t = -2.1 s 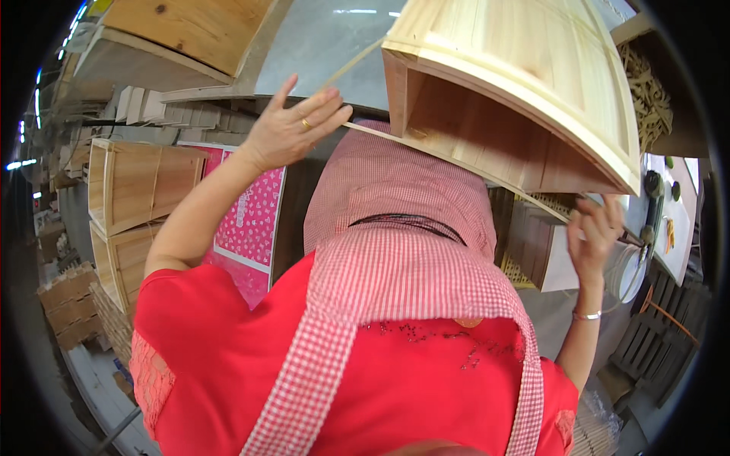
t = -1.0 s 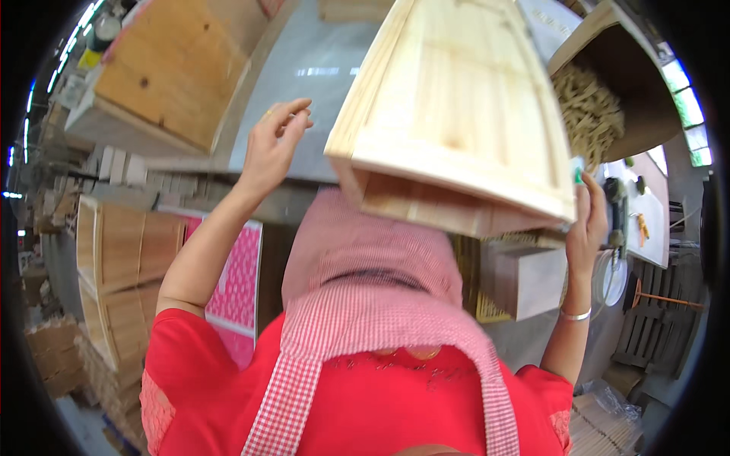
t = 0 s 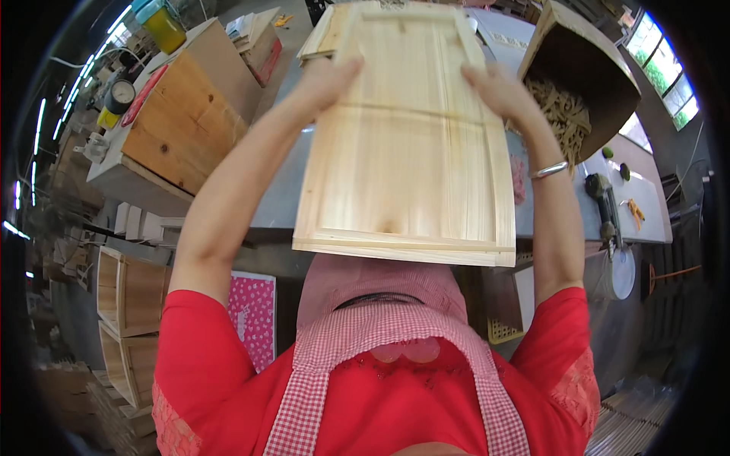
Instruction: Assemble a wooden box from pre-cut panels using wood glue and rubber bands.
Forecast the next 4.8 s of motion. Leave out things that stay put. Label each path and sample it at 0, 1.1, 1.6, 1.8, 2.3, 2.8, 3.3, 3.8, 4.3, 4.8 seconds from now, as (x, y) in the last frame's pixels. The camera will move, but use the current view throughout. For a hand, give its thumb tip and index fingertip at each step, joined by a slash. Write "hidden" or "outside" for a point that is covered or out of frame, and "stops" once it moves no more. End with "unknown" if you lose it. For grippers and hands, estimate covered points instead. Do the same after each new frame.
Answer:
tapered wooden box: (406, 142) (396, 66) (444, 62) (447, 75) (385, 70) (348, 54) (367, 89) (366, 97) (349, 78) (336, 62)
tan rubber band: (401, 244) (381, 205) stops
tan rubber band: (411, 112) (378, 171) (368, 185) (375, 181) (377, 152) (377, 152) (424, 151) (435, 146) (400, 152) (342, 135)
left hand: (361, 61)/(342, 76) (284, 129)/(290, 141) (460, 19)/outside (499, 13)/outside outside (254, 22)/(245, 11) (301, 93)/(310, 101) (331, 76)/(338, 78) (314, 132)/(317, 154) (259, 34)/(247, 13)
right hand: (462, 67)/(476, 72) (426, 132)/(461, 91) (433, 135)/(428, 147) (450, 102)/(448, 114) (523, 70)/(527, 65) outside outside outside outside outside/(499, 9)

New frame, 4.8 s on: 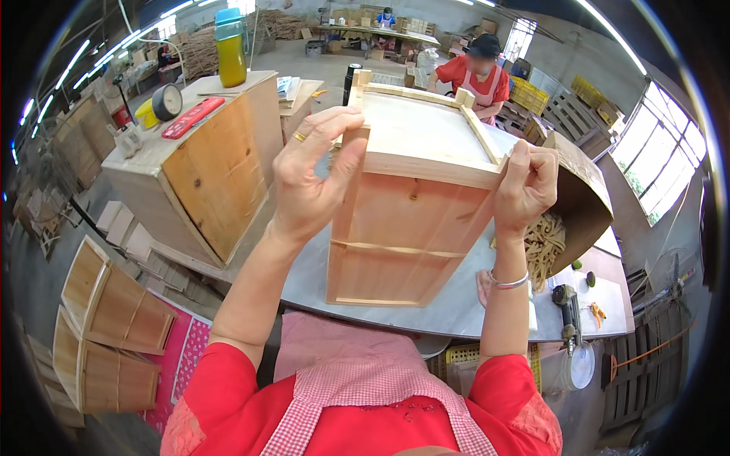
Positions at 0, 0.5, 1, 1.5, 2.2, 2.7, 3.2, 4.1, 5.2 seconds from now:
tapered wooden box: (411, 194) (414, 191) (383, 246) (385, 257) (400, 252) (391, 247) (397, 263) (365, 219) (421, 159)
tan rubber band: (374, 302) (374, 302) (452, 340) hidden hidden hidden hidden hidden (369, 293)
tan rubber band: (396, 249) (396, 249) (351, 274) (349, 281) (350, 249) (350, 241) (341, 252) (350, 268) (385, 241)
left hand: (361, 144)/(359, 121) (352, 135)/(349, 117) (264, 219)/(265, 215) (295, 148)/(298, 156) (318, 167)/(319, 167) (300, 175)/(305, 172) (311, 163)/(312, 165) (365, 8)/(373, 43) (365, 40)/(383, 59)
right hand: (522, 145)/(522, 170) (453, 233)/(461, 233) (364, 231)/(389, 213) (482, 213)/(479, 205) (434, 225)/(432, 217) (374, 249)/(368, 240) (459, 271)/(458, 259) (481, 267)/(489, 250) (465, 259)/(472, 238)

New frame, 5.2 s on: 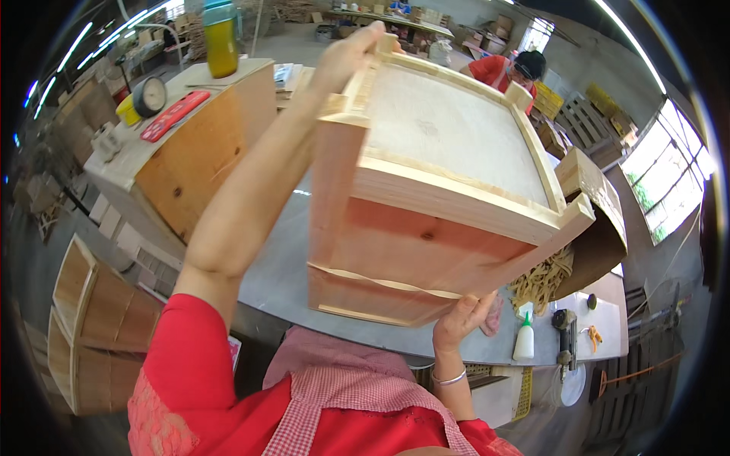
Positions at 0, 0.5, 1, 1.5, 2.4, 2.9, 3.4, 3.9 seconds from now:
tapered wooden box: (433, 188) (429, 205) (424, 191) (406, 195) (363, 218) (352, 229) (380, 203) (430, 170)
tan rubber band: hidden hidden hidden hidden hidden hidden (496, 234) (491, 115)
left hand: (376, 31)/(397, 56) (372, 75)/(393, 90) (375, 84)/(395, 97) (368, 74)/(378, 102) (344, 69)/(351, 97) (333, 70)/(338, 96) (368, 72)/(372, 87) (497, 89)/(502, 84)
right hand: (469, 299)/(479, 271) (455, 312)/(454, 298) (520, 246)/(513, 247) (483, 113)/(478, 129) (507, 205)/(502, 207) (470, 275)/(471, 279) (500, 232)/(502, 232) (519, 114)/(518, 84)

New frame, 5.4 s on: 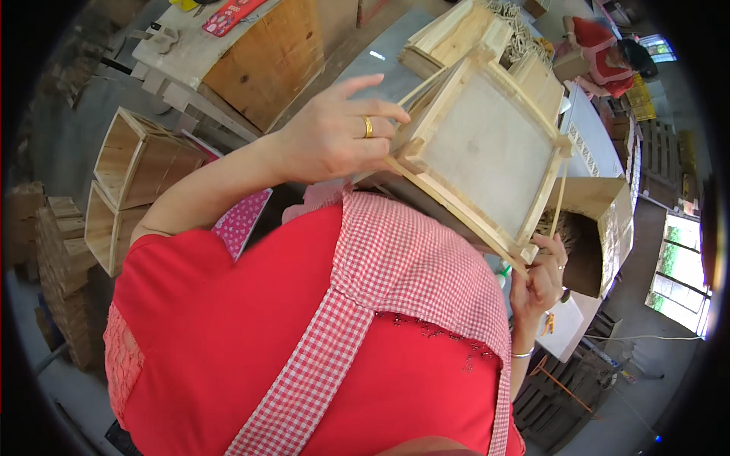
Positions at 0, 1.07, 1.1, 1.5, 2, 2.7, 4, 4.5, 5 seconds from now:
tapered wooden box: (473, 160) (472, 137) (477, 139) (441, 96) (373, 76) (408, 95) (350, 114) (348, 112) (372, 109)
tan rubber band: hidden hidden hidden hidden hidden hidden (419, 154) (420, 156) (377, 178)
tan rubber band: (451, 217) (450, 199) (450, 199) hidden hidden hidden (348, 90) (355, 85) hidden
pink cloth rag: (478, 250) (478, 250) (478, 250) (478, 250) (478, 250) (478, 250) (428, 131) (420, 170) (398, 204)
left hand: (383, 165)/(376, 150) (448, 97)/(451, 66) (446, 97)/(450, 67) (442, 20)/(452, 18) (316, 15)/(313, 23) (336, 36)/(340, 47) (314, 51)/(300, 48) (323, 32)/(308, 38) (364, 39)/(355, 45)
right hand: (513, 255)/(527, 278) (543, 184)/(542, 165) (543, 183)/(543, 165) (450, 187)/(497, 157) (481, 105)/(469, 93) (483, 137)/(480, 118) (427, 134)/(421, 122) (423, 179)/(423, 169) (394, 217)/(395, 216)

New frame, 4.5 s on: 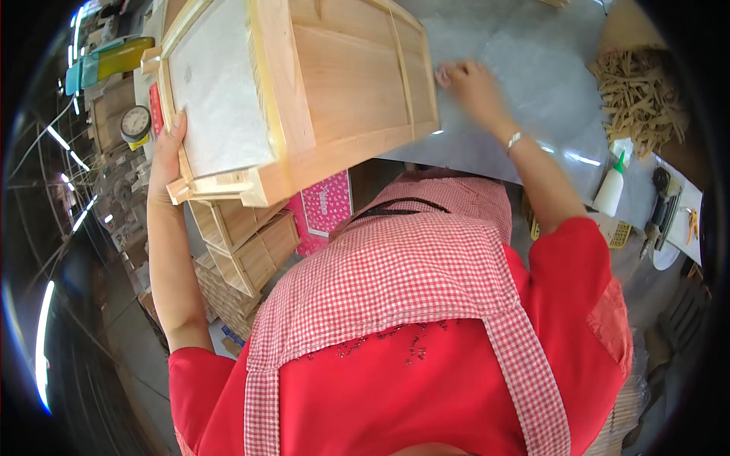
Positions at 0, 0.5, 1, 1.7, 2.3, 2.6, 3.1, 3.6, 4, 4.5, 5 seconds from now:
tapered wooden box: (297, 97) (290, 95) (298, 96) (295, 62) (223, 42) (323, 37) (336, 45) (194, 190) (200, 179) (200, 162) (187, 156)
tan rubber band: hidden hidden hidden hidden hidden hidden hidden (231, 144) (227, 165) (259, 44) (259, 41)
tan rubber band: (403, 74) (350, 146) (319, 160) (296, 136) (272, 110) hidden hidden hidden hidden hidden hidden
pink cloth rag: (443, 76) (443, 128) (493, 152) (521, 160) stops
left hand: (179, 114)/(194, 107) (192, 92)/(216, 77) (210, 79)/(244, 65) (274, 106)/(301, 92) (128, 124)/(174, 61) (218, 120)/(252, 85) (204, 121)/(250, 87) (196, 129)/(210, 116) (198, 144)/(202, 139) (186, 12)/(196, 7) outside
right hand: (456, 83)/(448, 72) (448, 143)/(452, 140) (498, 146)/(511, 134) (400, 70)/(403, 57) outside (507, 91)/(503, 57) (564, 82)/(562, 59) (234, 211)/(205, 202) (234, 203)/(207, 191) (245, 207)/(215, 192) (242, 212)/(211, 197)

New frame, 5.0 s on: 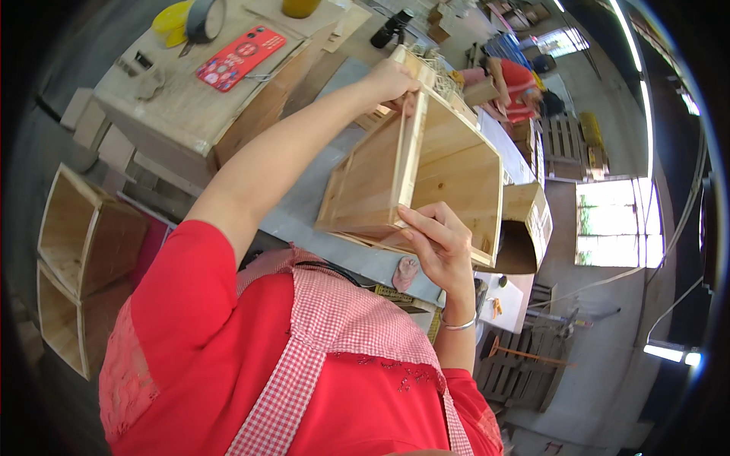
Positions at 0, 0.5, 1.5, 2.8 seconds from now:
tapered wooden box: (416, 171) (428, 180) (448, 217) (176, 364)
tan rubber band: (401, 142) (365, 154) (436, 238) hidden
left hand: (420, 86)/(417, 94) (417, 86)/(412, 93) (396, 213)/(370, 146) (179, 407)/(167, 404)
right hand: (410, 231)/(406, 207) (487, 169)/(493, 156) (479, 251)/(481, 231) (220, 326)/(188, 308)

